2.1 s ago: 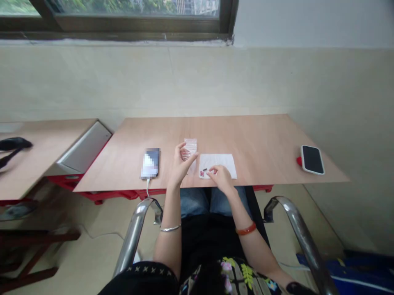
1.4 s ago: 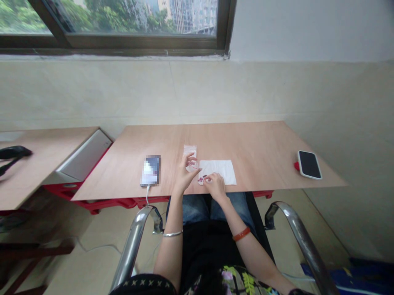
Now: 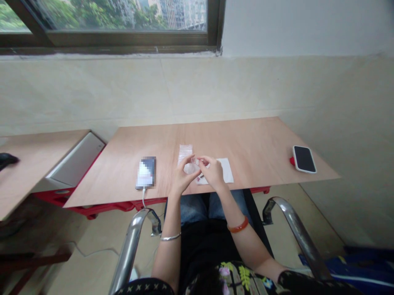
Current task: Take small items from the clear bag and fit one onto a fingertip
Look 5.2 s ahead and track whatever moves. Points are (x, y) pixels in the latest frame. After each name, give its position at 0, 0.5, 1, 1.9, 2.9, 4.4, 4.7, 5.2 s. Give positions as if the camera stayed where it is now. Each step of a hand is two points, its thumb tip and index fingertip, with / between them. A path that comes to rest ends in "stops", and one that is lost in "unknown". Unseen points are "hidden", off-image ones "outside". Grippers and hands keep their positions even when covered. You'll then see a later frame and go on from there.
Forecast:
small clear zip bag: (192, 168) (183, 169) (184, 169) (190, 170) stops
left hand: (201, 169)/(195, 155) (188, 165)/(183, 155) (192, 168)/(185, 155) (200, 171)/(196, 159) (198, 172)/(195, 160) (198, 172)/(195, 160) (200, 175)/(198, 163) (197, 173)/(194, 161)
right hand: (200, 162)/(196, 159) (194, 179)/(193, 177) (194, 178)/(193, 178) (202, 172)/(202, 170) (205, 166)/(205, 166) (200, 175)/(200, 175) (207, 163)/(206, 163) (205, 170)/(202, 168)

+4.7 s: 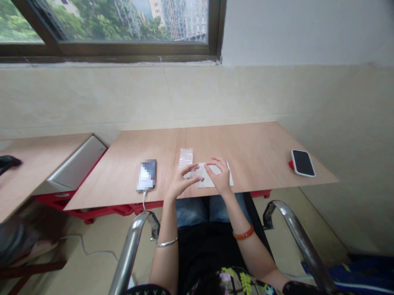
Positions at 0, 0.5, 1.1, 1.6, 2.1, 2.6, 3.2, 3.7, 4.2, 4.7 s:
right hand: (207, 166)/(207, 166) (206, 173)/(203, 171) (198, 182)/(198, 180) (206, 165)/(205, 165) (205, 167)/(203, 168) (193, 184)/(192, 182) (208, 165)/(208, 164) (202, 168)/(202, 168) (206, 181)/(202, 178) (201, 181)/(200, 180)

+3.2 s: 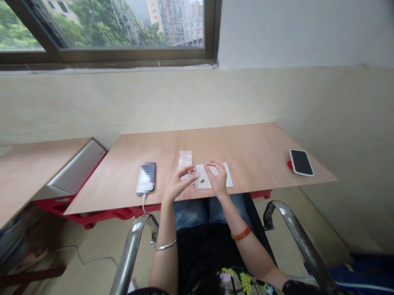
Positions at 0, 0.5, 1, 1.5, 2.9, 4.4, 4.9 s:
right hand: (207, 166)/(207, 166) (201, 169)/(201, 169) (205, 182)/(202, 180) (200, 183)/(200, 181) (198, 186)/(196, 184) (199, 172)/(198, 171) (194, 181)/(194, 173)

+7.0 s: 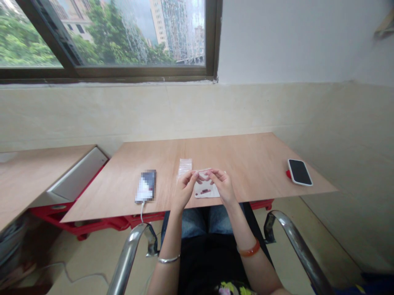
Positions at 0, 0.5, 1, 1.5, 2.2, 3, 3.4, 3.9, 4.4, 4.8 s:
small clear zip bag: (204, 182) (204, 182) (201, 185) (199, 185) (201, 185) (201, 185) (183, 187) (184, 185) (186, 191) (186, 191)
left hand: (198, 173)/(202, 180) (199, 173)/(203, 181) (200, 176)/(203, 181) (199, 176)/(202, 181) (201, 175)/(205, 181) (197, 175)/(200, 186) (182, 178)/(183, 184) (181, 175)/(180, 176) (190, 177)/(189, 172) (220, 217)/(225, 199)
right hand: (209, 173)/(208, 174) (210, 173)/(209, 174) (203, 175)/(201, 176) (202, 175)/(200, 177) (205, 173)/(203, 176) (209, 172)/(203, 174) (207, 177)/(203, 175) (203, 182)/(199, 180) (210, 180)/(208, 175) (235, 202)/(229, 212)

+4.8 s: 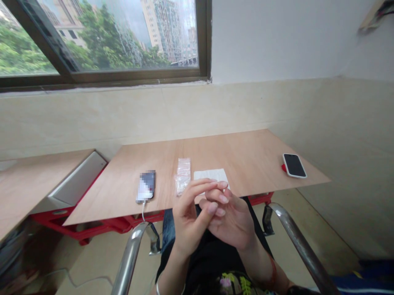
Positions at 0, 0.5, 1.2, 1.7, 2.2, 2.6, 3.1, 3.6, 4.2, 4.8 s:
left hand: (214, 205)/(218, 188) (226, 208)/(226, 189) (228, 215)/(227, 197) (224, 216)/(228, 200) (221, 214)/(225, 211) (222, 215)/(226, 209) (222, 218)/(227, 214) (218, 216)/(228, 208) (222, 216)/(225, 210) (220, 214)/(222, 208)
right hand: (226, 190)/(222, 200) (231, 190)/(226, 192) (228, 203)/(238, 198) (231, 211)/(238, 203) (232, 209)/(236, 207) (231, 209)/(245, 226) (233, 210)/(249, 234) (232, 209)/(251, 225) (233, 212)/(251, 230) (229, 213)/(252, 223)

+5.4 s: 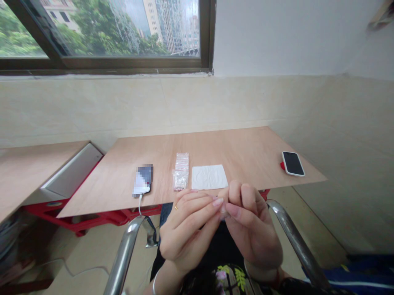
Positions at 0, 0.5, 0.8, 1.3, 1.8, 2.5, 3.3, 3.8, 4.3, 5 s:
left hand: (220, 211)/(223, 206) (221, 212)/(225, 204) (222, 211)/(227, 205) (218, 205)/(221, 203) (208, 204)/(214, 205) (212, 208)/(216, 203) (221, 217)/(219, 199) (225, 222)/(225, 202) (228, 221)/(227, 204) (230, 220)/(229, 206)
right hand: (230, 209)/(253, 222) (230, 210)/(254, 227) (230, 210)/(254, 227) (227, 203)/(241, 217) (221, 205)/(235, 222) (222, 208)/(238, 227) (229, 210)/(239, 223) (229, 216)/(237, 219) (228, 213)/(238, 220) (227, 209)/(234, 216)

